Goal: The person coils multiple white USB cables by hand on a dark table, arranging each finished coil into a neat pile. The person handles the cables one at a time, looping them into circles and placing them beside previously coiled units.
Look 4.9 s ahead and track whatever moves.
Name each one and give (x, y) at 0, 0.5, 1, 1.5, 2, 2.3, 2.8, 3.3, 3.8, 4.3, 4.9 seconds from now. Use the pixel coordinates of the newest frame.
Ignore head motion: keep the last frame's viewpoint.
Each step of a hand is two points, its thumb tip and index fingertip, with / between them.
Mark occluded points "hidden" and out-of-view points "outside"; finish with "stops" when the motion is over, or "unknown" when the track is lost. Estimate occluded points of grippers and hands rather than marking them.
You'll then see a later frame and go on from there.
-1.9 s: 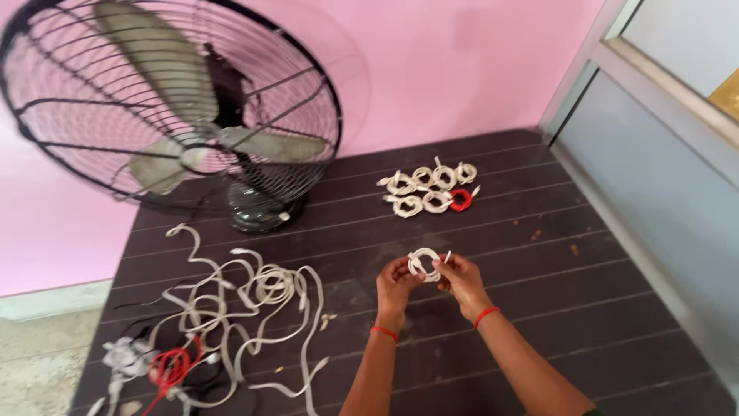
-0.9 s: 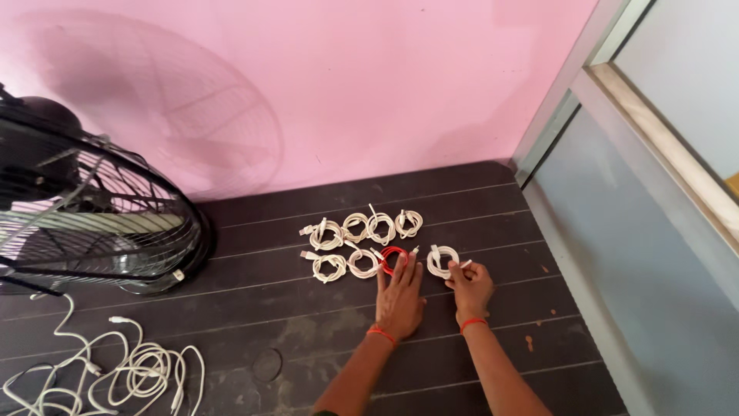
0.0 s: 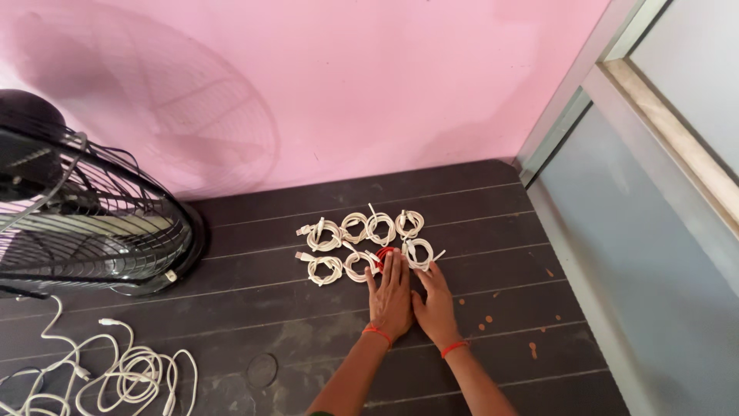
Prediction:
white USB cable: (194, 379) (194, 379) (194, 379) (194, 379) (194, 379) (194, 379) (215, 409) (205, 366) (194, 386) (179, 401) (260, 362)
tangled white USB cable: (139, 374) (139, 374) (139, 374) (139, 374) (139, 374) (139, 374) outside outside outside hidden hidden
left hand: (410, 293)/(401, 257) (410, 304)/(396, 264) (370, 338)/(348, 298) (262, 364)/(238, 325) (184, 390)/(161, 351) (195, 414)/(187, 373) (159, 398)/(158, 382) (112, 355)/(118, 354) (84, 334)/(100, 327) (131, 339)/(90, 294) outside
right hand: (414, 291)/(418, 265) (421, 304)/(429, 273) (382, 336)/(400, 299) (291, 357)/(304, 320) (205, 398)/(220, 354) outside/(204, 386) (191, 404)/(215, 395) (176, 333)/(190, 346) (134, 348)/(140, 357) (117, 341)/(122, 355) (319, 272)/(310, 284)

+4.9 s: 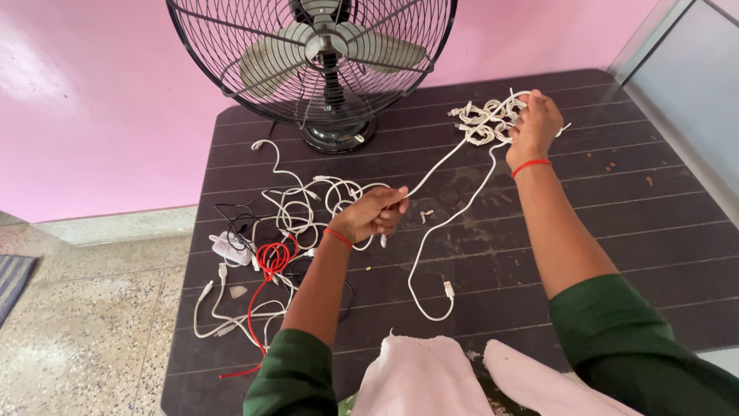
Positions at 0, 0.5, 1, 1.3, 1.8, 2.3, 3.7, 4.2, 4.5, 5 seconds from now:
white USB cable: (499, 146) (481, 182) (437, 230) (438, 227) (481, 196) (425, 204) (423, 191) (407, 186) (405, 188) (402, 213)
left hand: (404, 188)/(396, 212) (381, 152)/(391, 171) (308, 159)/(354, 151) (336, 155)/(369, 152) (401, 172)/(434, 210) (364, 143)/(393, 137) (415, 182)/(438, 216) (357, 150)/(384, 151) (338, 131)/(365, 140) (406, 165)/(392, 196)
right hand: (534, 93)/(524, 103) (418, 175)/(418, 181) (409, 232)/(415, 234) (401, 229)/(403, 226) (431, 175)/(435, 172) (419, 195)/(419, 213) (421, 167)/(425, 169) (416, 195)/(411, 207) (417, 199)/(409, 212) (410, 214)/(409, 210)

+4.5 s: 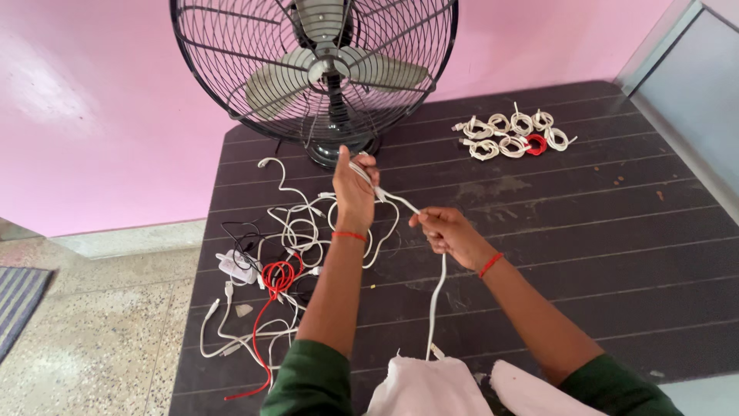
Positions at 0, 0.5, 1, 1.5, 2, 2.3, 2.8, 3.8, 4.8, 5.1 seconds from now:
white USB cable: (406, 205) (403, 229) (394, 226) (423, 209) (356, 188) (349, 200) (383, 224) (352, 201) (425, 239) (429, 237)
left hand: (339, 149)/(366, 156) (407, 180)/(395, 210) (375, 176)/(395, 219) (423, 195)/(448, 220) (319, 168)/(358, 169) (312, 183)/(357, 185) (370, 192)/(392, 223) (319, 192)/(357, 184) (417, 244)/(434, 251) (417, 232)/(432, 234)
right hand: (419, 215)/(411, 228) (411, 231)/(410, 226) (411, 219)/(410, 216) (442, 178)/(441, 181) (423, 244)/(421, 252) (405, 262)/(408, 261) (409, 228)/(410, 224) (417, 251)/(409, 254) (436, 221)/(429, 229) (443, 215)/(439, 224)

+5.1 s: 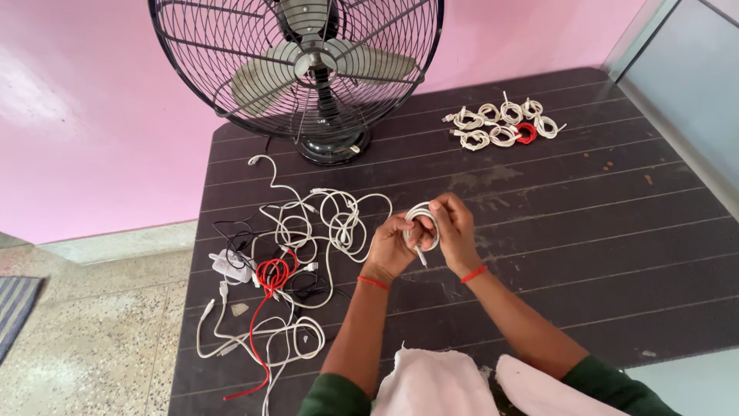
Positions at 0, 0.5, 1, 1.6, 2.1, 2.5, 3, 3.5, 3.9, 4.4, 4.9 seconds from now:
white USB cable: (423, 228) (432, 227) (411, 218) (412, 229) (413, 233) (423, 249) (406, 234) (397, 242) (398, 243) (413, 236) (420, 246)
left hand: (410, 223)/(426, 225) (423, 216)/(426, 201) (404, 209)/(404, 206) (411, 218)/(409, 222) (410, 217)/(408, 224) (424, 239)/(425, 230) (401, 231)/(402, 225) (397, 238)/(397, 241) (404, 231)/(402, 242) (411, 219)/(405, 225) (419, 242)/(419, 230)
right hand: (436, 205)/(432, 215) (441, 207)/(434, 208) (432, 216)/(428, 208) (419, 226)/(422, 237) (422, 237)/(424, 243) (433, 214)/(428, 221) (427, 225)/(427, 220) (399, 254)/(402, 241) (404, 246)/(402, 247) (427, 217)/(430, 226) (420, 220)/(418, 213)

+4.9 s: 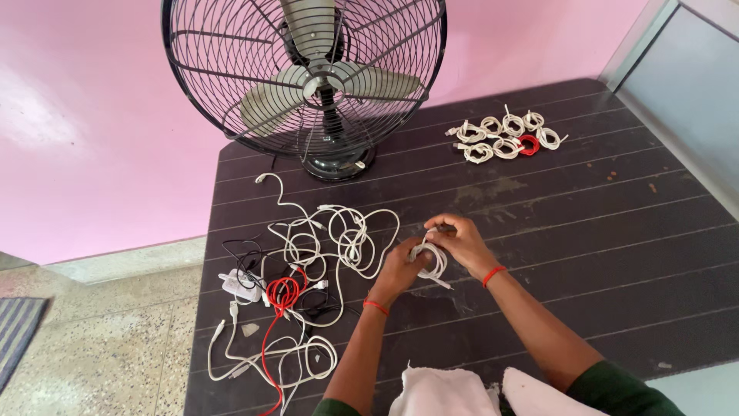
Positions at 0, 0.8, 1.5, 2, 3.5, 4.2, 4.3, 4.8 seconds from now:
white USB cable: (430, 260) (434, 245) (421, 257) (425, 259) (460, 256) (461, 239) (462, 235) (488, 225)
left hand: (428, 256)/(428, 244) (426, 238)/(423, 241) (410, 243)/(408, 247) (410, 252)/(413, 253) (450, 253)/(458, 256) (450, 237)/(458, 237) (451, 235)/(457, 233) (477, 218)/(481, 223)
right hand: (429, 235)/(426, 227) (446, 240)/(439, 245) (424, 255)/(420, 251) (431, 254)/(436, 239) (466, 244)/(464, 233) (472, 235)/(470, 220) (473, 231)/(470, 218) (496, 220)/(494, 210)

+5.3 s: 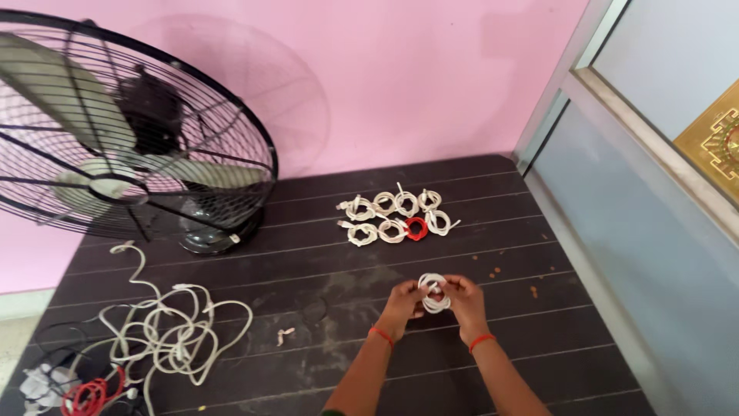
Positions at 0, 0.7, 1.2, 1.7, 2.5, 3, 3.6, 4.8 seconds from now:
white USB cable: (434, 292) (460, 218) (450, 208) (449, 213) (447, 210) (446, 205) (456, 203) (456, 203)
tangled white USB cable: (179, 335) (179, 335) (179, 335) (179, 335) (179, 335) (179, 335) (179, 335) (208, 338)
left hand: (426, 287)/(429, 292) (458, 237)/(433, 217) (446, 242)/(445, 211) (432, 222)/(435, 213) (442, 237)/(442, 214) (441, 235)/(437, 209) (409, 277)/(396, 245) (212, 383)/(210, 374)
right hand: (443, 284)/(440, 281) (469, 215)/(472, 213) (453, 224)/(455, 210) (449, 229)/(451, 222) (444, 233)/(447, 214) (444, 231)/(448, 208) (419, 272)/(426, 244) (230, 330)/(233, 333)

